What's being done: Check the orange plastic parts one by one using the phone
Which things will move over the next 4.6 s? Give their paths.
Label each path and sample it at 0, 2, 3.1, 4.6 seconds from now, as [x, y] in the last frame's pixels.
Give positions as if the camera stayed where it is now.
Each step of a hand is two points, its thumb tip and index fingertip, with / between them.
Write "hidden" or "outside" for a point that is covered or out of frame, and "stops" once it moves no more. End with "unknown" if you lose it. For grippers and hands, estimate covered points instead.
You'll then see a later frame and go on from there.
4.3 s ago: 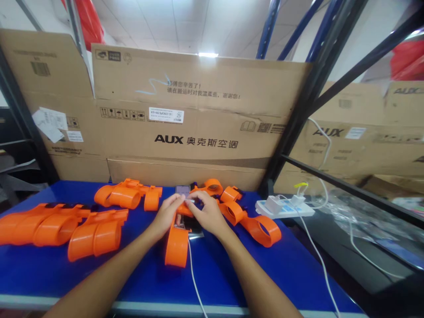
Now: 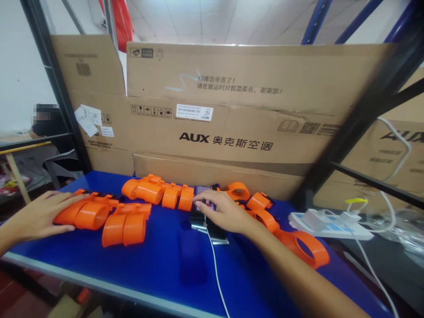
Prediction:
orange plastic tape dispenser: [95, 213] [90, 210] [126, 187] [202, 218]
orange plastic tape dispenser: [72, 212] [72, 212] [109, 186] [149, 227]
orange plastic tape dispenser: [58, 210] [58, 213] [96, 186] hidden
orange plastic tape dispenser: [135, 226] [135, 226] [113, 237] [98, 230]
orange plastic tape dispenser: [115, 228] [115, 228] [90, 239] [72, 236]
left hand: [75, 222]/[87, 196] [74, 221]/[80, 195] [112, 197]/[119, 171] [154, 240]/[163, 207]
right hand: [198, 201]/[193, 203] [157, 237]/[150, 238] [107, 256]/[114, 218] [214, 194]/[213, 185]

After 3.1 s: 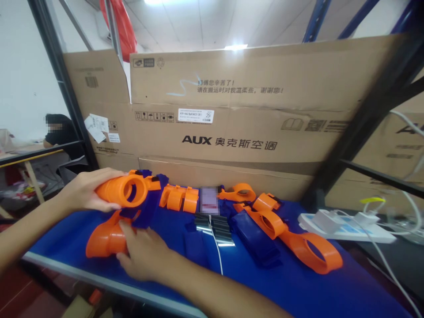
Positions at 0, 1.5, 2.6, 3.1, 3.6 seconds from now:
orange plastic tape dispenser: [131, 191] [204, 219] [213, 233] stops
orange plastic tape dispenser: [116, 190] [154, 229] stops
orange plastic tape dispenser: [104, 190] hidden [130, 225] stops
orange plastic tape dispenser: [121, 238] [106, 232] stops
orange plastic tape dispenser: [99, 240] [83, 238] stops
left hand: [119, 201]/[124, 175] [159, 242]/[168, 210] unknown
right hand: [115, 257]/[121, 220] [216, 196]/[216, 186] [219, 203]/[223, 192] [220, 208]/[218, 211] [221, 211]/[223, 216]

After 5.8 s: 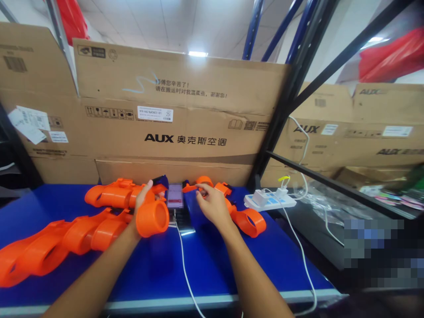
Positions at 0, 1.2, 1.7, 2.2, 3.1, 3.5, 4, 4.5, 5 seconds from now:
orange plastic tape dispenser: hidden [156, 219] [168, 226] [173, 231] [169, 227] [172, 229] [174, 232] [172, 233] [177, 231]
right hand: [199, 191]/[195, 185] [169, 219]/[166, 219] [182, 197]/[181, 185] [182, 201]/[179, 189] [182, 202]/[177, 187] [183, 205]/[180, 187] [182, 206]/[178, 188] stops

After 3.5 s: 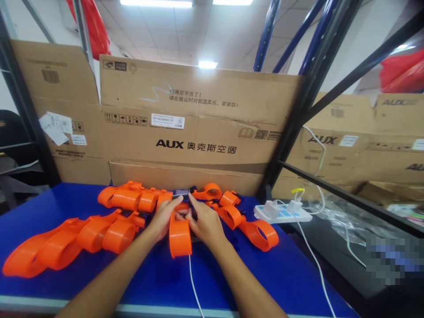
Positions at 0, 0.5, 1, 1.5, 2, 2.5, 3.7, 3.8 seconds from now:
orange plastic tape dispenser: [180, 235] [182, 239] [180, 239] [185, 238] [179, 239] [177, 242] [171, 235] [172, 234]
left hand: [183, 197]/[186, 202] [185, 200]/[186, 208] [184, 199]/[182, 215] [187, 202]/[188, 211] [185, 199]/[183, 211] [183, 198]/[181, 218] [176, 192]/[174, 214] [176, 192]/[173, 214]
right hand: [191, 211]/[188, 193] [190, 212]/[187, 194] [193, 213]/[187, 192] [191, 215]/[187, 193] [191, 213]/[187, 193] [190, 211]/[187, 196] [204, 198]/[203, 195] [206, 197]/[206, 194]

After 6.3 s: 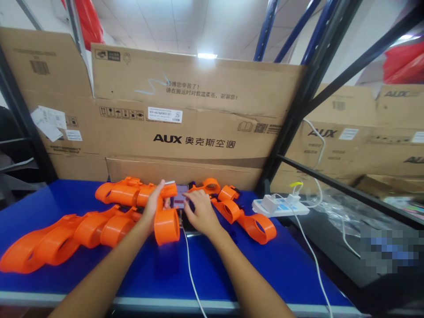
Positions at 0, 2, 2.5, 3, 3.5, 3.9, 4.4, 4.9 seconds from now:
orange plastic tape dispenser: hidden [159, 213] [167, 210] [176, 207] [204, 187] [196, 191] [167, 207] [164, 220]
right hand: [185, 202]/[181, 195] [177, 221]/[177, 222] [181, 207]/[178, 204] [178, 219]/[180, 190] [215, 187]/[207, 187] [203, 190]/[199, 182] [174, 209]/[173, 195] [171, 216]/[168, 210]

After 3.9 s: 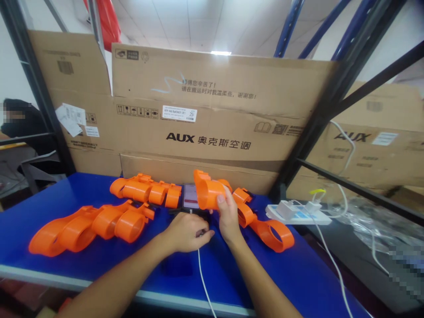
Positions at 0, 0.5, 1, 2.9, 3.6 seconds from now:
orange plastic tape dispenser: [211, 193] [182, 207] [178, 219] [135, 230] [135, 230]
orange plastic tape dispenser: [131, 224] [134, 222] [129, 220] [198, 221] [189, 225]
left hand: [213, 233]/[205, 241] [149, 224]/[148, 212] [134, 214]/[134, 212] [186, 189]/[187, 188] unknown
right hand: [219, 192]/[213, 183] [188, 210]/[186, 195] [186, 216]/[181, 210] [205, 191]/[209, 182] [199, 200]/[202, 208]

